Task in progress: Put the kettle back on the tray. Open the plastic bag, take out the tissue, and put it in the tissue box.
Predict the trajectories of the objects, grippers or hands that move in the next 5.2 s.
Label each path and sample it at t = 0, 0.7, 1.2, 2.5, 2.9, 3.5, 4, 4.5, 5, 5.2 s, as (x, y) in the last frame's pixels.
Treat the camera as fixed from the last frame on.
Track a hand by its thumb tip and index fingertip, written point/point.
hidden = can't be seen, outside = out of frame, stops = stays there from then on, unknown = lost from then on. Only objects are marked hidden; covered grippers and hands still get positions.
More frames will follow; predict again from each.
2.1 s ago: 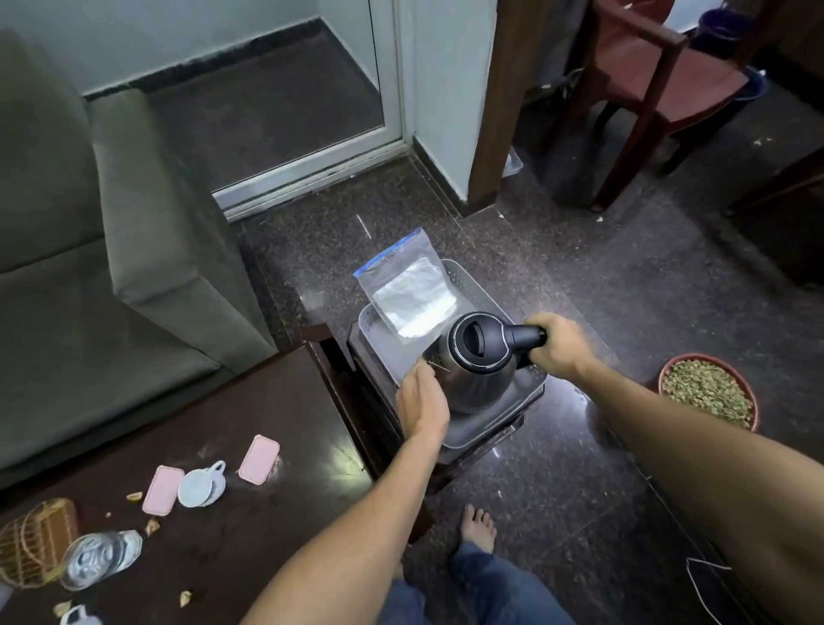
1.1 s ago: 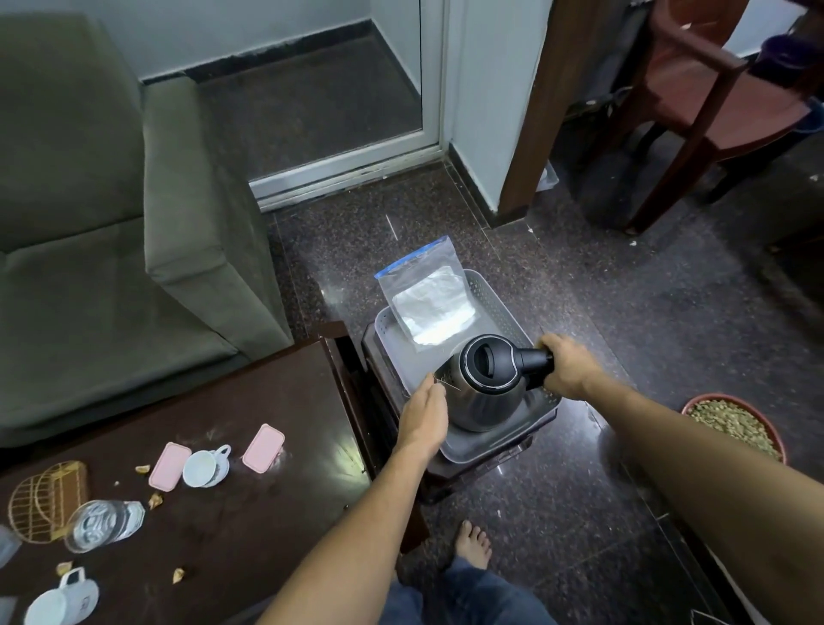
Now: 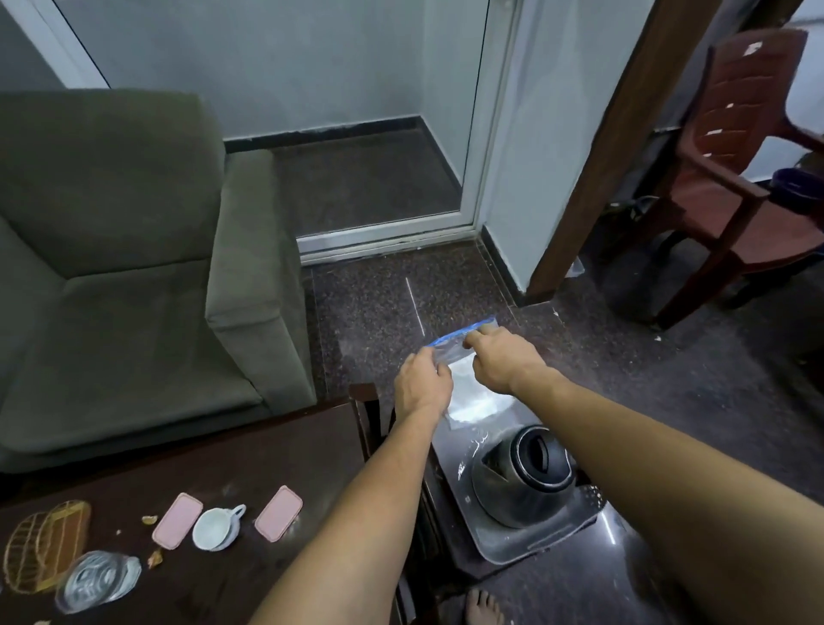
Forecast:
clear zip bag with blue seal: (471, 378) (475, 381) (466, 340) outside outside outside outside outside outside outside
stack of white tissues: (474, 393) (475, 399) (463, 356) outside outside outside outside outside outside outside
left hand: (440, 363)/(438, 357) (435, 355)/(437, 349) (442, 315)/(444, 316) outside outside outside outside outside outside outside
right hand: (483, 355)/(469, 338) (451, 353)/(443, 345) (455, 323)/(464, 319) outside outside outside outside outside outside outside

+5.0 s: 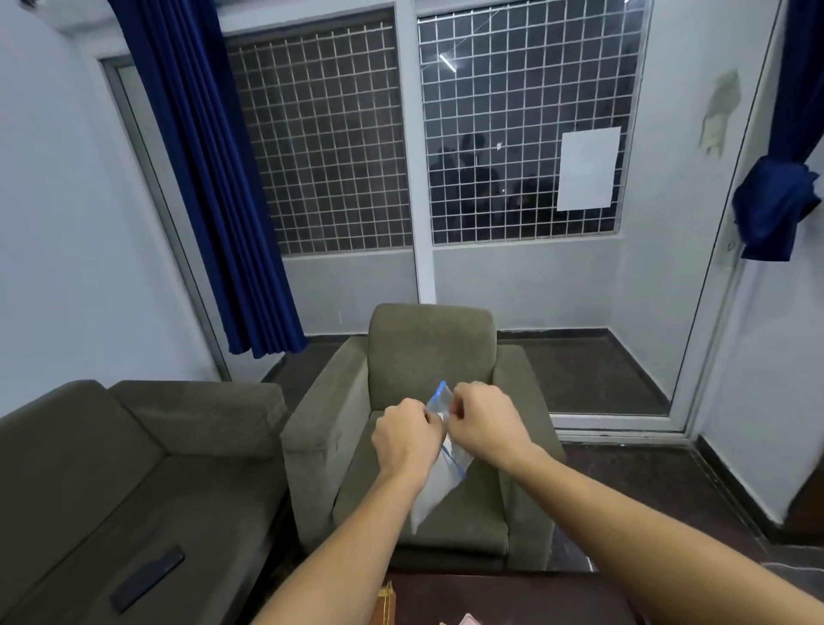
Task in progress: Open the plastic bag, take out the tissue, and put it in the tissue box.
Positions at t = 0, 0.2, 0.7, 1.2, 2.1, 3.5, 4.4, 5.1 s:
clear zip bag with blue seal: (440, 466) (449, 462) (466, 454) (472, 496) outside outside stops
stack of white tissues: (439, 481) (449, 472) (464, 464) (476, 504) (621, 603) (372, 505) (330, 468) (348, 492)
left hand: (424, 416)/(423, 434) (430, 408)/(429, 425) (474, 399)/(474, 414) (454, 451)/(453, 466) outside (351, 491)/(353, 481) (299, 452)/(304, 453) (323, 456)/(322, 467)
right hand: (464, 417)/(463, 415) (458, 427)/(461, 424) (464, 427)/(475, 427) (472, 451)/(481, 456) (618, 585)/(612, 582) (380, 488)/(379, 486) (380, 457)/(351, 449) (371, 500)/(367, 501)

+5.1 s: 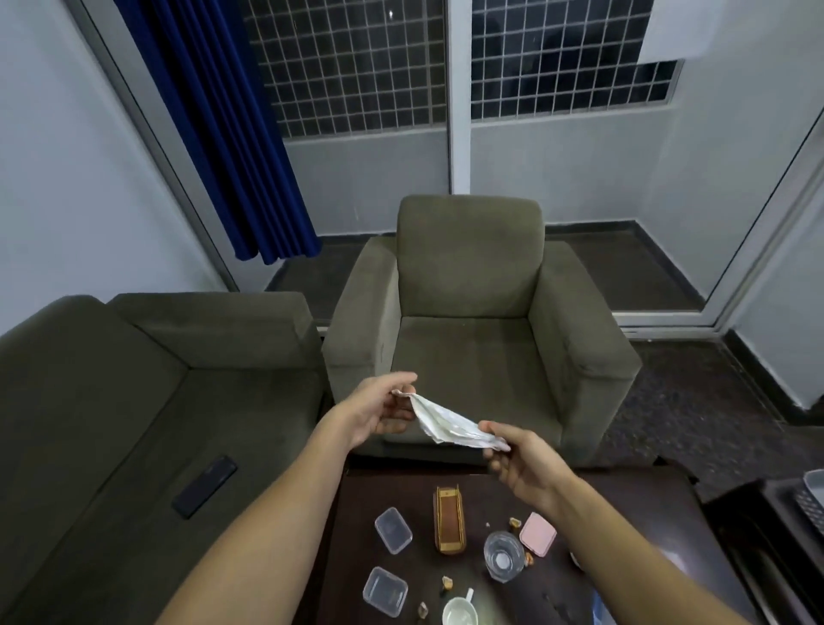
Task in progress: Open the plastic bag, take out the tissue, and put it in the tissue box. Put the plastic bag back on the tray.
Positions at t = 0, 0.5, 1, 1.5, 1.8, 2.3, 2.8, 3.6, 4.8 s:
clear zip bag with blue seal: (631, 593) (631, 593) (631, 593) (631, 593) (631, 593) (631, 593) (631, 593) (647, 598) (706, 365)
stack of white tissues: (453, 425) (442, 473) (438, 506) (443, 521) (449, 522) (450, 519) (455, 498) stops
left hand: (416, 384)/(416, 398) (434, 436)/(436, 437) (444, 477)/(444, 477) (448, 486)/(445, 482) (450, 485)/(446, 479) (453, 466)/(444, 473) (526, 476)/(527, 479) (605, 588)/(598, 596) (685, 286)/(677, 288)
right hand: (482, 433)/(473, 432) (447, 525)/(454, 500) (450, 537)/(451, 531) (451, 549)/(453, 550) (456, 548)/(457, 557) (454, 548)/(458, 554) (545, 533)/(548, 535) (618, 560)/(607, 538) (704, 316)/(689, 280)

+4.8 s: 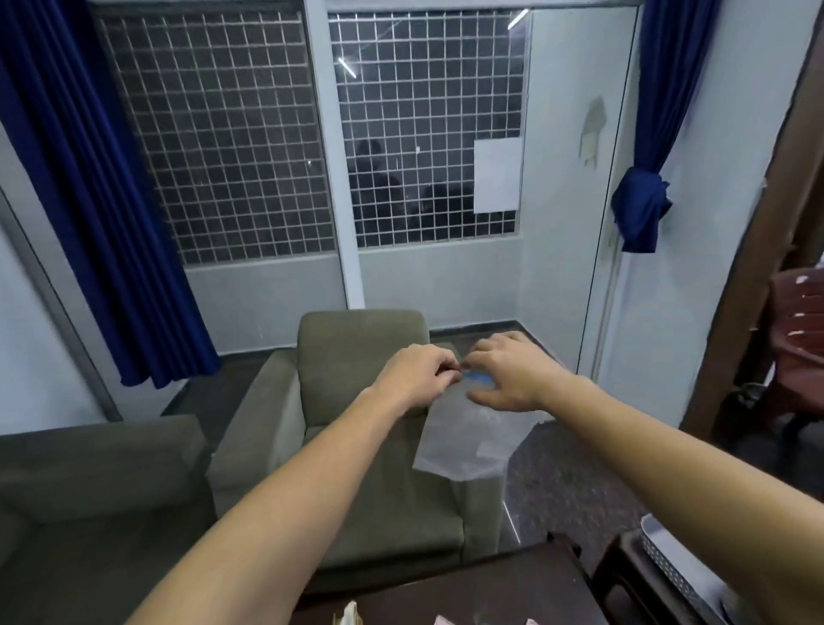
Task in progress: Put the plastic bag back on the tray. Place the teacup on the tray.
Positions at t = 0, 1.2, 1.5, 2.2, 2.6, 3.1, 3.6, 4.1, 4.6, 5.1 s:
clear zip bag with blue seal: (474, 428) (518, 417) (628, 428) (701, 465) (697, 499) (686, 505) (676, 506) (680, 507) (676, 502) (672, 505)
left hand: (458, 373)/(457, 375) (479, 360)/(477, 364) (587, 369)/(583, 376) (693, 450)/(657, 422) (669, 466)/(664, 472) (666, 479)/(666, 482) (657, 481)/(654, 483) (666, 490)/(651, 478) (634, 500)/(599, 478) (508, 555)/(498, 544)
right hand: (470, 392)/(466, 368) (574, 361)/(573, 366) (666, 365)/(675, 368) (737, 428)/(743, 432) (718, 459)/(725, 461) (714, 478)/(703, 455) (704, 545)/(691, 543) (694, 537)/(678, 538) (684, 538)/(668, 527) (573, 556)/(569, 557)

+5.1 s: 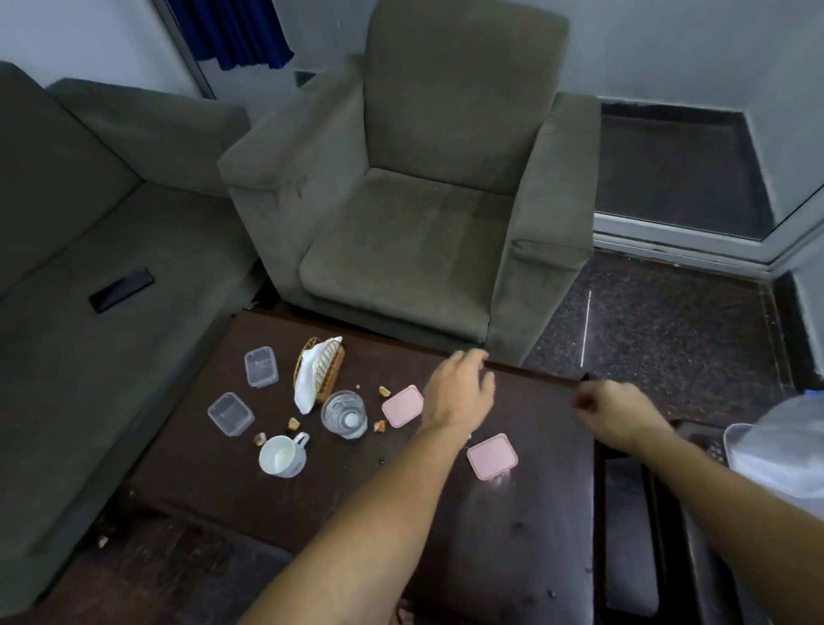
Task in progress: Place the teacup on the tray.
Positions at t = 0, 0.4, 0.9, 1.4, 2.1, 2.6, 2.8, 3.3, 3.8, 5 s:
small white teacup: (440, 436) (440, 436) (435, 436) (434, 435) (591, 421) outside outside outside outside hidden
left hand: (488, 374)/(485, 357) (401, 406)/(402, 393) (401, 438)/(400, 422) (361, 451)/(360, 438) (583, 447)/(579, 396) outside outside outside outside/(817, 464) (273, 472)/(250, 438)
right hand: (582, 416)/(575, 414) (438, 428)/(438, 415) (425, 442)/(438, 406) (423, 450)/(437, 419) (581, 441)/(601, 417) outside outside outside outside (279, 467)/(277, 440)

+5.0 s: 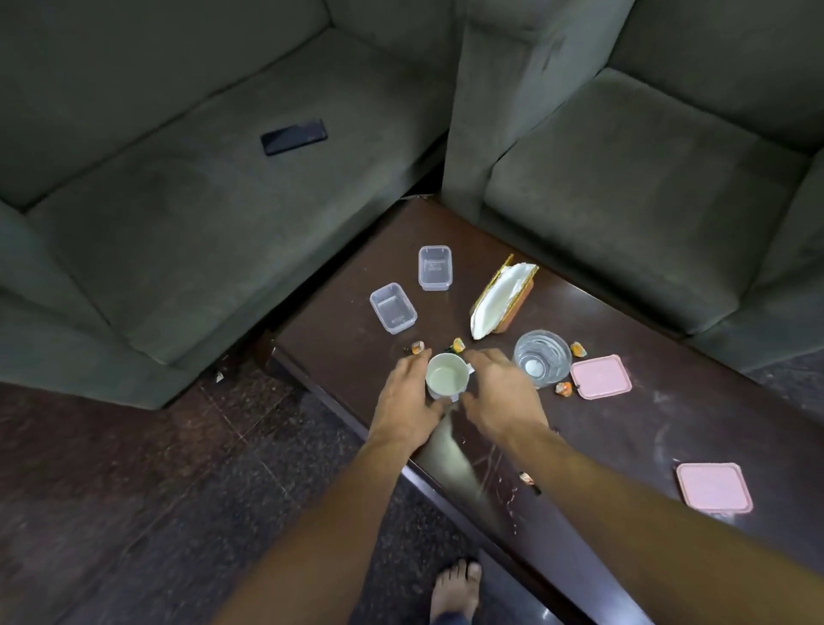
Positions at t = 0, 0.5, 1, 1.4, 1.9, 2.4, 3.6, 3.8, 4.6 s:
larger white teacup: (447, 376) (445, 375) (467, 376) (579, 361) outside outside outside outside outside
left hand: (449, 395)/(426, 345) (444, 400)/(429, 354) (463, 398)/(457, 349) (564, 389)/(565, 329) outside outside outside outside outside
right hand: (465, 394)/(464, 361) (449, 397)/(456, 354) (469, 395)/(476, 354) (574, 386)/(579, 336) outside outside outside outside outside

